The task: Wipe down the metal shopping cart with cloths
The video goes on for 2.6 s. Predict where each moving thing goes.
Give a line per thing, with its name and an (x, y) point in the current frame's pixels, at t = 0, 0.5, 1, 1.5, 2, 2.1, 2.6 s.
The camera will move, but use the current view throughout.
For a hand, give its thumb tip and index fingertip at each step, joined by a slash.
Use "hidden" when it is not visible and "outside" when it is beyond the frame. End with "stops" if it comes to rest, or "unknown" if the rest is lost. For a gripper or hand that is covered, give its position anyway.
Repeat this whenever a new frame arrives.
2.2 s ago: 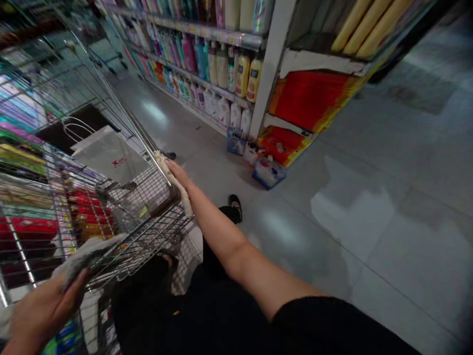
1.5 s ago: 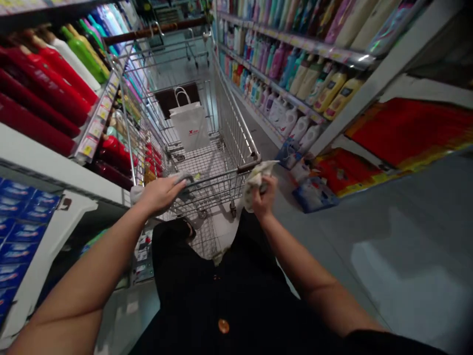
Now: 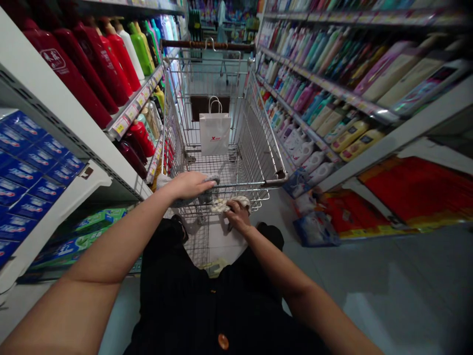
cream spotted cloth: (228, 205) (238, 215) (221, 198) (226, 210) (230, 211) (227, 211) (224, 208)
right hand: (226, 210)/(222, 211) (236, 216)/(232, 218) (221, 201)/(217, 204) (225, 215)/(222, 216) (230, 217)/(225, 217) (228, 215)/(223, 217) (224, 212)/(219, 214)

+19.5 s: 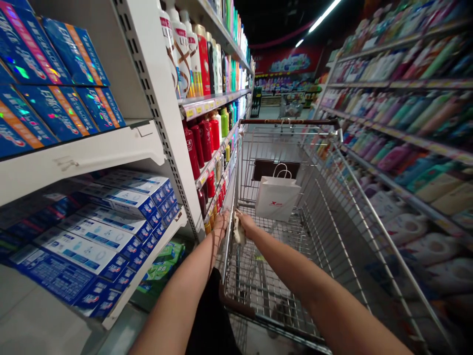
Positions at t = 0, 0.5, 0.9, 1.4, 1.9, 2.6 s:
grey cloth: hidden hidden (216, 251) (232, 274) (270, 295) (253, 286)
cream spotted cloth: hidden (233, 270) (245, 266) (315, 311) (311, 311) (306, 302)

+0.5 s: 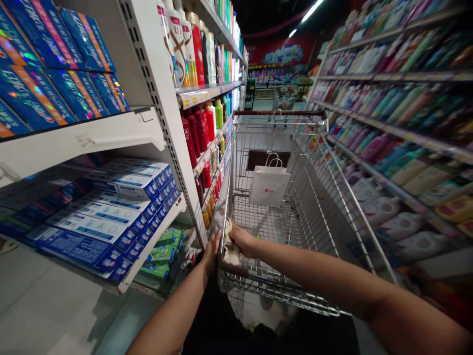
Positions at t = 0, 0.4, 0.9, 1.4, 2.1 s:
grey cloth: hidden (214, 231) (229, 241) (261, 258) (247, 252)
cream spotted cloth: (230, 245) (241, 241) (298, 268) (295, 269) (290, 261)
right hand: (226, 242)/(220, 228) (241, 237)/(231, 230) (318, 279)/(280, 251) (313, 285)/(280, 259) (310, 279)/(286, 245)

